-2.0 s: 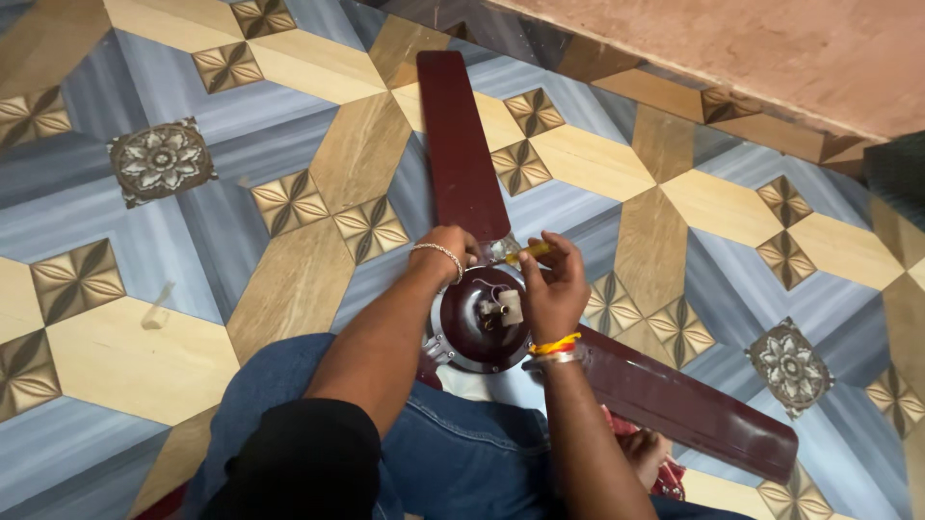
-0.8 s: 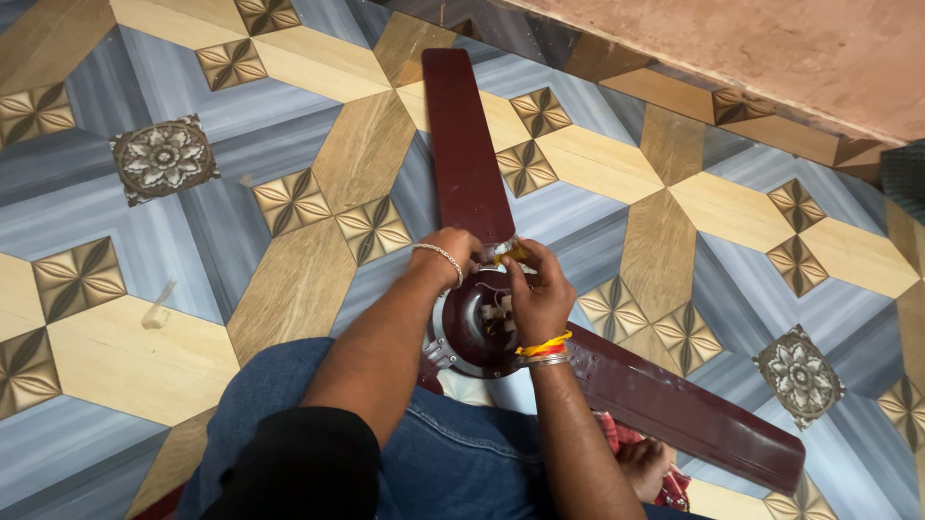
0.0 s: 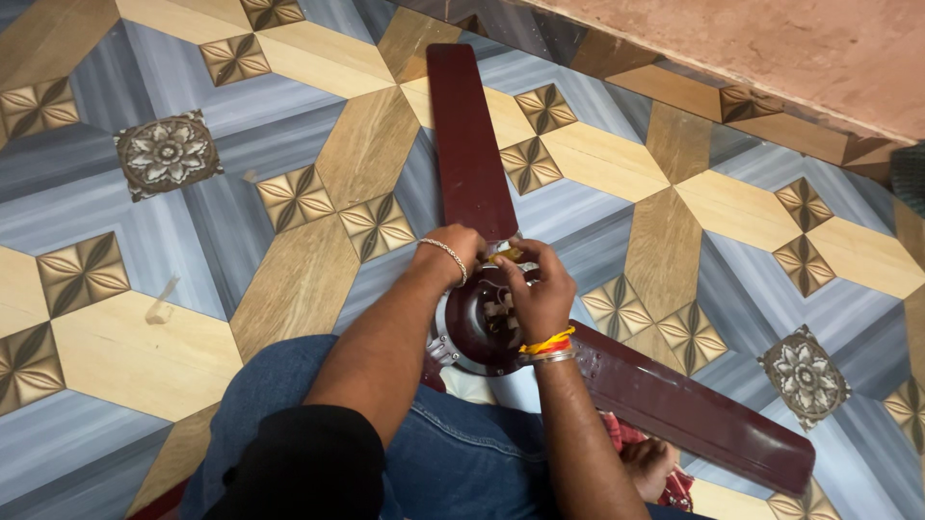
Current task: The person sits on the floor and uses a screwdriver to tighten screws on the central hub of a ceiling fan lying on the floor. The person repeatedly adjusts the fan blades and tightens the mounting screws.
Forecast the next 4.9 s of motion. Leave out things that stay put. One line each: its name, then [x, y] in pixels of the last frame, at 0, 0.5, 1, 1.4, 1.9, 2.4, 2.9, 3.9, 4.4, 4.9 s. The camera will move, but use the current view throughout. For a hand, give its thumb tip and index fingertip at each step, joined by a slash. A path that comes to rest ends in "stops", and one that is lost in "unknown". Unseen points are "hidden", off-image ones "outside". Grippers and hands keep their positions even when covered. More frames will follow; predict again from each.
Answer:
yellow-handled screwdriver: [506, 256] [495, 259] [496, 243] [491, 240] hidden hidden hidden hidden [490, 240] [505, 242]
right hand: [498, 258]/[517, 241] [499, 265]/[502, 240] [498, 246]/[499, 224] [494, 238]/[506, 224] [486, 241]/[498, 236] [495, 247]/[493, 243] [485, 243]/[510, 235] [479, 233]/[512, 229] [479, 239]/[504, 243] [496, 249]/[499, 228]

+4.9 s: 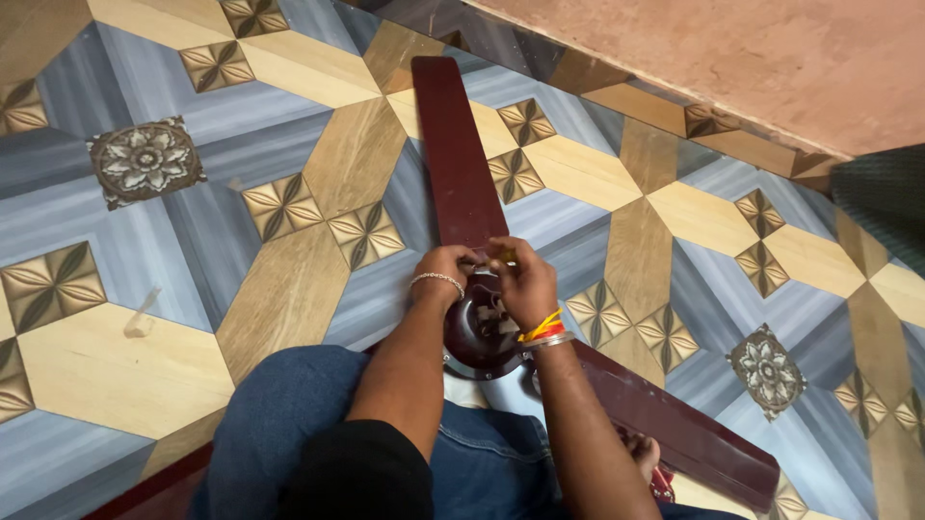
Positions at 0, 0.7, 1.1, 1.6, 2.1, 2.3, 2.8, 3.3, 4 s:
yellow-handled screwdriver: [502, 254] [501, 247] [498, 247] [489, 256] [488, 259] [493, 258] [504, 249] [581, 329] hidden
left hand: [470, 267]/[476, 258] [471, 270]/[474, 258] [469, 275]/[478, 259] [472, 272]/[476, 262] [473, 275]/[475, 258] [475, 276]/[475, 260] [476, 272]/[477, 259] [476, 222]/[475, 218] [482, 237]/[486, 230]
right hand: [493, 261]/[497, 241] [486, 253]/[494, 229] [484, 250]/[502, 238] [488, 258]/[490, 240] [479, 261]/[489, 245] [483, 258]/[497, 245] [494, 254]/[508, 243] [599, 321]/[608, 311] [535, 335]/[536, 316]

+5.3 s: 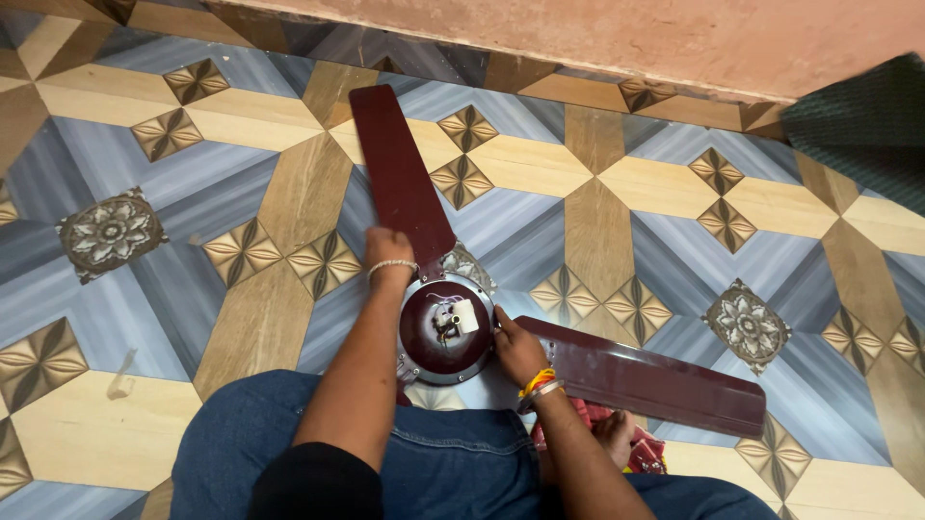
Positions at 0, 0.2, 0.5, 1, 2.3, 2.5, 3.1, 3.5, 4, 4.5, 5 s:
yellow-handled screwdriver: hidden hidden hidden hidden [464, 260] [459, 258] [482, 264] stops
left hand: [400, 232]/[395, 239] [432, 255]/[434, 244] [434, 258]/[425, 240] [436, 268]/[443, 260] [435, 270]/[448, 258] [437, 271]/[450, 256] [443, 271]/[451, 270] [444, 268]/[449, 269] [408, 229]/[410, 223] [447, 272]/[443, 263] [441, 277]/[442, 265]
right hand: [497, 331]/[497, 305] [497, 330]/[498, 305] [497, 330]/[497, 306] [497, 329]/[497, 304] [462, 263]/[473, 243] [458, 261]/[468, 241] [489, 263]/[501, 246] [490, 268]/[502, 253] [491, 269]/[502, 254] [488, 269]/[499, 254] [484, 268]/[495, 251]

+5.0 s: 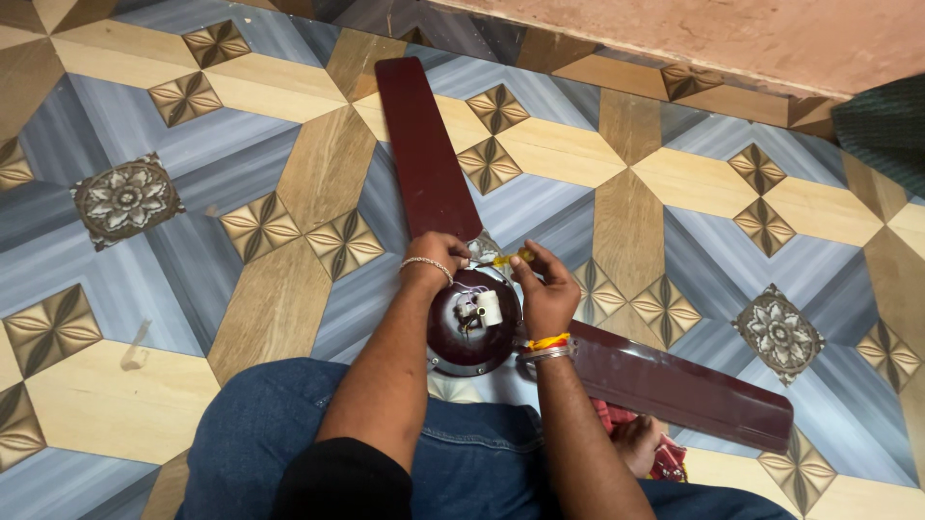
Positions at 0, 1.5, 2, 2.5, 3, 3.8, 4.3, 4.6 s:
yellow-handled screwdriver: [507, 259] [490, 253] [483, 251] [483, 238] [493, 253] stops
right hand: [514, 259]/[527, 241] [495, 255]/[508, 234] [480, 252]/[490, 231] [467, 239]/[487, 233] [483, 258]/[494, 241] [486, 255]/[492, 235] [496, 251]/[499, 235] [494, 253]/[500, 237]

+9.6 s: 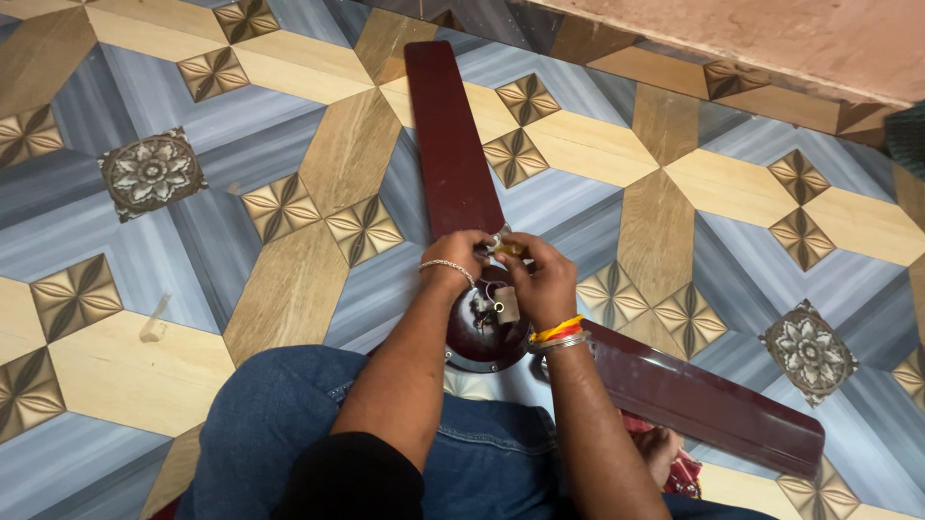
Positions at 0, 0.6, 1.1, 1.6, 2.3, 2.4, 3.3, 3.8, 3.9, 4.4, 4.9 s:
right hand: [500, 254]/[509, 235] [512, 248]/[515, 222] [510, 248]/[531, 248] [508, 252]/[511, 232] [503, 251]/[526, 248] [500, 253]/[530, 253] [496, 251]/[521, 245] [500, 255]/[500, 232] [497, 253]/[508, 238] stops

